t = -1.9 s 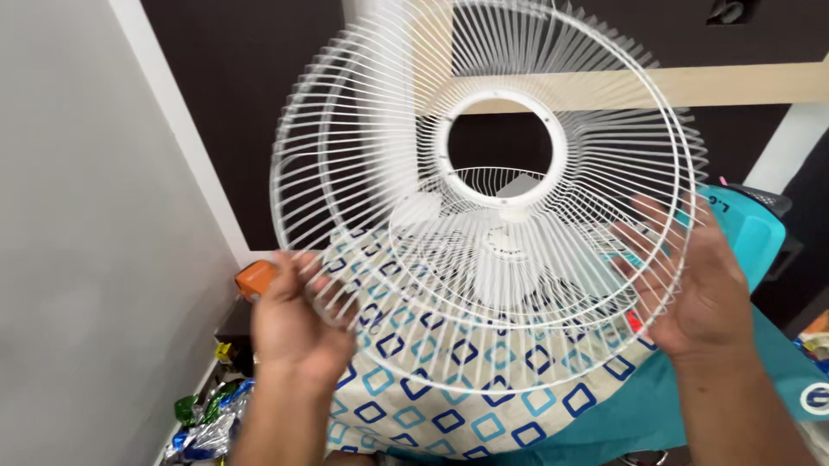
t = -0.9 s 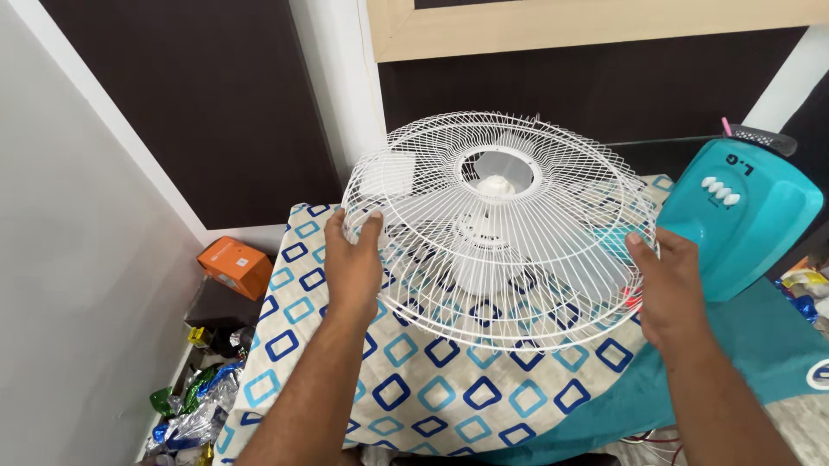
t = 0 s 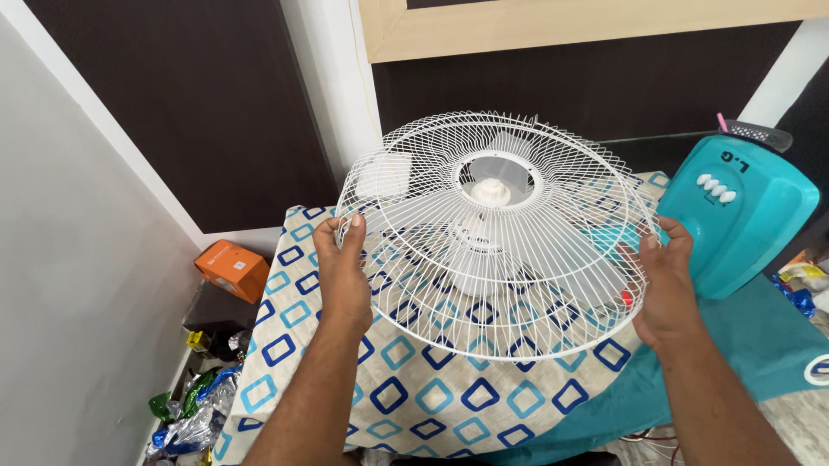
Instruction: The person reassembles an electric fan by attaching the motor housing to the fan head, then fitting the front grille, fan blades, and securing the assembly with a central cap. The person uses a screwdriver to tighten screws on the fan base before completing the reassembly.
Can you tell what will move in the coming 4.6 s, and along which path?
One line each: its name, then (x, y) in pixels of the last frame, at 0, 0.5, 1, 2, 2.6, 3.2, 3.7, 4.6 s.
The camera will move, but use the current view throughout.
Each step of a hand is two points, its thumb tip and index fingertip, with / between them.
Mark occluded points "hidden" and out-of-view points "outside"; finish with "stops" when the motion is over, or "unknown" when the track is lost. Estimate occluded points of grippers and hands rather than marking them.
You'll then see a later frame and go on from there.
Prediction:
red-handled scissors: (627, 299) (627, 299) (627, 299) (620, 331) (587, 357) (554, 385) (487, 429) (341, 333)
yellow screwdriver: hidden hidden (662, 295) (662, 295) (597, 335) (554, 340) (459, 350) (331, 287)
left hand: (356, 220)/(348, 219) (349, 235)/(335, 230) (321, 291)/(313, 284) (388, 318)/(364, 308) (389, 319)/(375, 314) (484, 371)/(476, 364) (468, 358)/(488, 361) (334, 296)/(336, 299)
right hand: (650, 239)/(655, 221) (666, 254)/(661, 232) (657, 310)/(690, 294) (601, 335)/(624, 330) (585, 340)/(600, 326) (549, 350)/(568, 356) (477, 389)/(481, 359) (532, 326)/(539, 297)

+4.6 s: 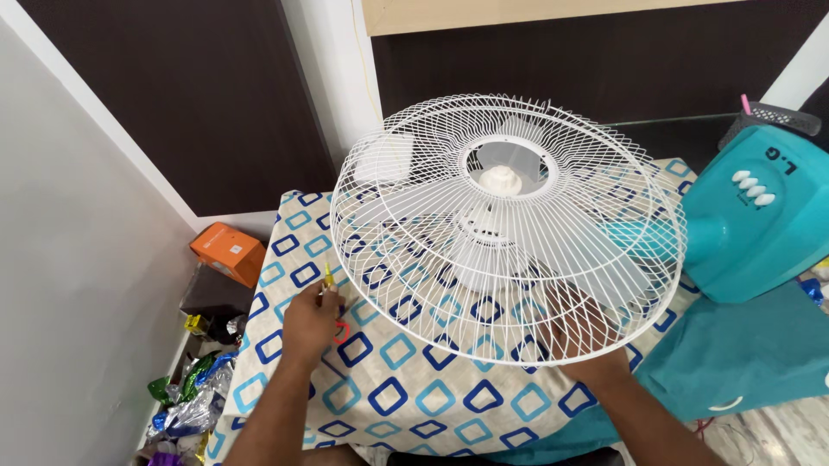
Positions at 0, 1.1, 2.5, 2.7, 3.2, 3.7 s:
red-handled scissors: (339, 330) (301, 324) stops
yellow screwdriver: (329, 280) (403, 269) (403, 269) (403, 269) (357, 311) (363, 316)
left hand: (332, 289)/(334, 292) (489, 377)/(498, 392) (349, 374)/(342, 337) (360, 368)/(355, 329) (337, 356)/(328, 326) (326, 353)/(321, 320)
right hand: (543, 325)/(552, 294) (485, 396)/(496, 397) (403, 351)/(409, 313) (414, 313)/(422, 276) (362, 371)/(362, 333) (478, 435)/(467, 392)

